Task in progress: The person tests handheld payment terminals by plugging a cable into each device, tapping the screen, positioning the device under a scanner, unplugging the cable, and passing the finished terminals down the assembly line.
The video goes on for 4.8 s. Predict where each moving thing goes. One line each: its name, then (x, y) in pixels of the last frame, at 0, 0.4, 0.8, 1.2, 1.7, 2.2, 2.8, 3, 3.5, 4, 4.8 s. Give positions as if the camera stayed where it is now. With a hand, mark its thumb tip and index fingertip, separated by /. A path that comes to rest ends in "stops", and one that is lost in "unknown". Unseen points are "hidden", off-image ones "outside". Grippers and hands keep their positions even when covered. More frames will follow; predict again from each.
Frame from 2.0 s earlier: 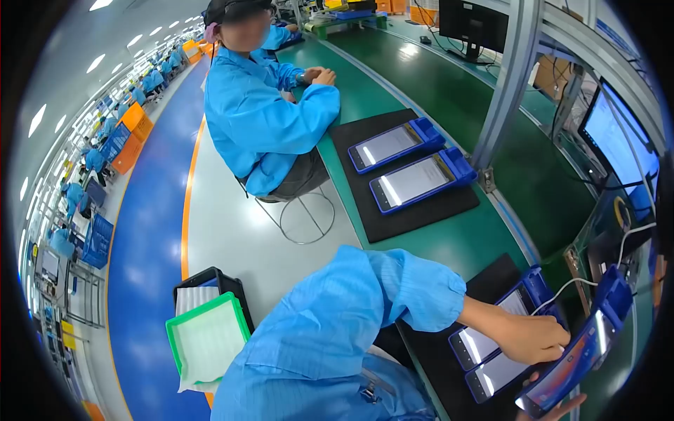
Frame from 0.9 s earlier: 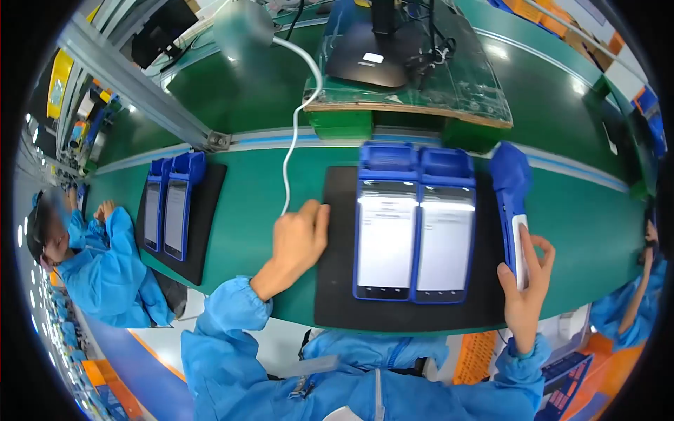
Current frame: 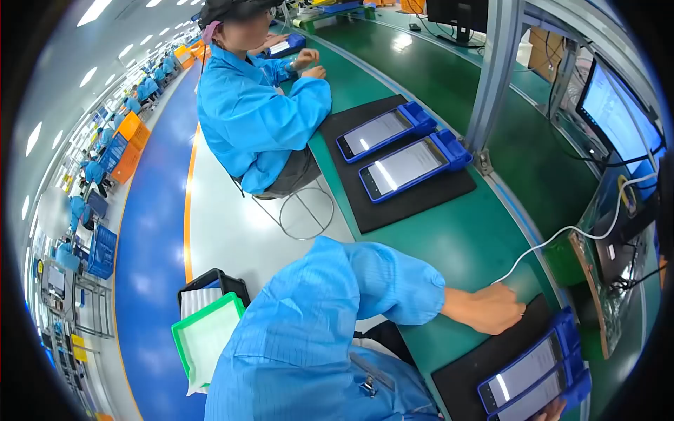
blue payment terminal with white back: (540, 392) (540, 392) (540, 392) (540, 392) (541, 387) (559, 391) (560, 396) (559, 397) (559, 403) (580, 382) (615, 296)
white USB cable: (574, 228) (579, 232) (570, 232) (563, 232) (577, 229) (580, 238) (596, 276) (596, 275) (603, 272) (621, 235) (621, 235)

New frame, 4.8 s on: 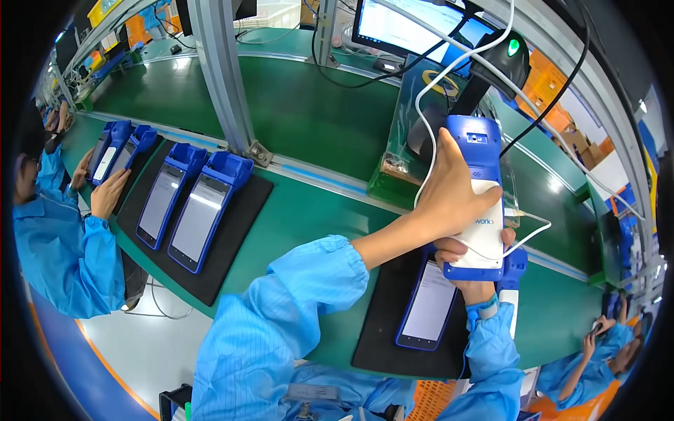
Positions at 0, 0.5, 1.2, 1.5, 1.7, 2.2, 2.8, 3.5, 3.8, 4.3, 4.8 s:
blue payment terminal with white back: (473, 198) (474, 197) (477, 196) (475, 198) (475, 199) (482, 198) (486, 197) (482, 203) (480, 204) (484, 211) (510, 263)
left hand: (492, 192)/(438, 133) (490, 195)/(441, 135) (491, 192)/(445, 133) (486, 188)/(439, 133) (484, 187)/(437, 133) (489, 187)/(448, 125) (493, 194)/(456, 124) (490, 204)/(456, 132) (486, 205)/(450, 135) (496, 214)/(456, 142) (514, 235)/(504, 197)
right hand: (511, 230)/(464, 212) (511, 230)/(463, 210) (507, 219)/(458, 202) (499, 222)/(452, 205) (504, 217)/(453, 201) (515, 226)/(459, 207) (517, 235)/(460, 207) (505, 248)/(453, 213) (505, 245)/(452, 219) (505, 256)/(455, 227) (527, 315)/(483, 268)

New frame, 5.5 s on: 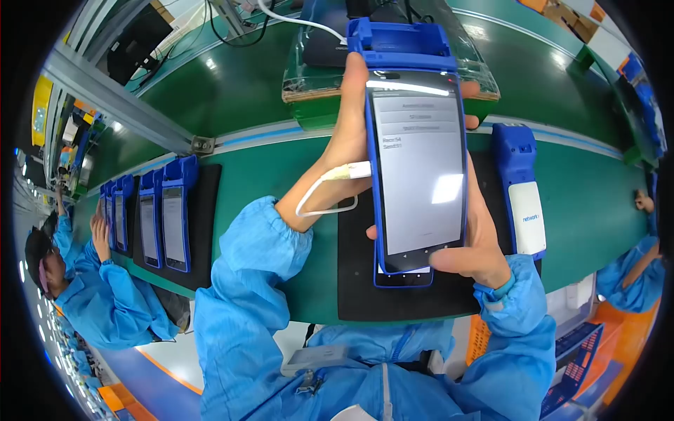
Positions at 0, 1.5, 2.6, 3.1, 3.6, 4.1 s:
blue payment terminal with white back: (414, 153) (490, 180) (527, 200) stops
blue payment terminal with white back: (403, 276) (403, 276) (470, 184) (472, 183) (480, 114) (340, 59)
white USB cable: (300, 205) (282, 103) (340, 119) (340, 93) (311, 24) (250, 42)
left hand: (341, 51)/(452, 78) (321, 213)/(322, 224) (439, 204)/(437, 220) (448, 211)/(438, 230) (506, 262)/(481, 241) (418, 135)/(390, 150)
right hand: (441, 251)/(432, 131) (462, 251)/(501, 206) (458, 265)/(512, 210) (450, 260)/(506, 204) (541, 263)/(477, 166) (465, 165)/(408, 126)

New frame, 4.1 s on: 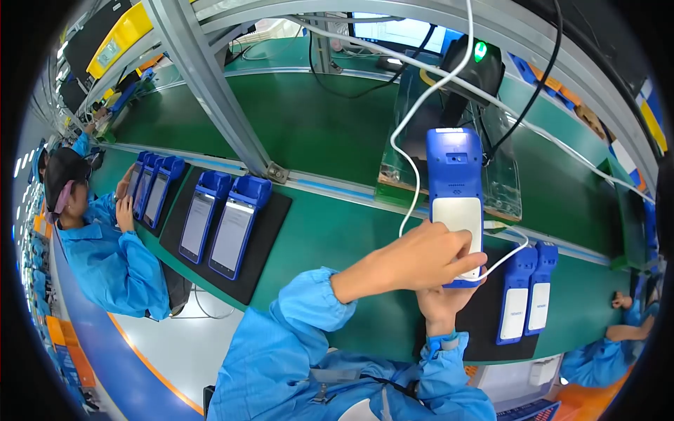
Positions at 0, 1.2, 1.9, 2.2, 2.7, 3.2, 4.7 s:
blue payment terminal with white back: (456, 205) (454, 200) (449, 198) (453, 195) (458, 229) (471, 293) (553, 292)
white USB cable: (405, 160) (402, 152) (405, 152) (404, 151) (409, 160) (429, 195) (508, 189)
black foam mat: (479, 303) (479, 303) (479, 303) (479, 303) (479, 303) (479, 303) (548, 302)
left hand: (477, 260)/(456, 258) (476, 237)/(457, 241) (474, 233)/(456, 236) (476, 233)/(456, 237) (481, 251)/(458, 266) (455, 300)/(448, 305) (519, 317)/(526, 288)
right hand: (487, 269)/(463, 239) (483, 259)/(458, 230) (480, 256)/(454, 228) (484, 260)/(453, 229) (486, 297)/(455, 263) (474, 338)/(480, 306) (543, 317)/(554, 303)

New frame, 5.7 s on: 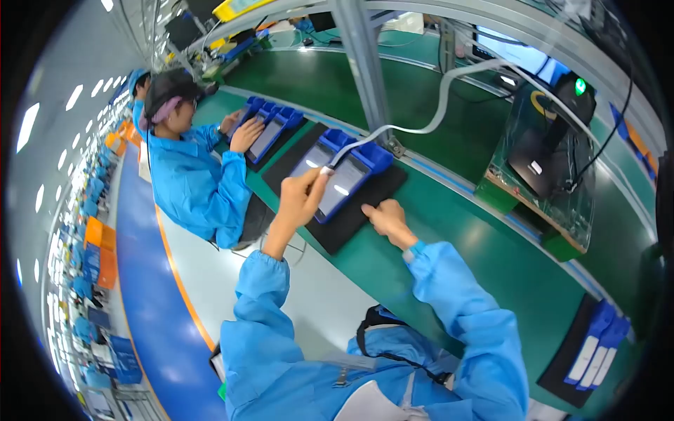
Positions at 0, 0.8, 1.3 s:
blue payment terminal with white back: (350, 181) (551, 314) (559, 314)
blue payment terminal with white back: (318, 160) (530, 300) (530, 300)
white USB cable: (434, 124) (524, 183) (541, 206)
black foam mat: (334, 189) (546, 300) (546, 300)
left hand: (326, 178)/(329, 177) (511, 276)/(515, 267) (535, 324)/(537, 322)
right hand: (367, 209)/(377, 223) (561, 322)/(555, 308) (577, 333)/(562, 306)

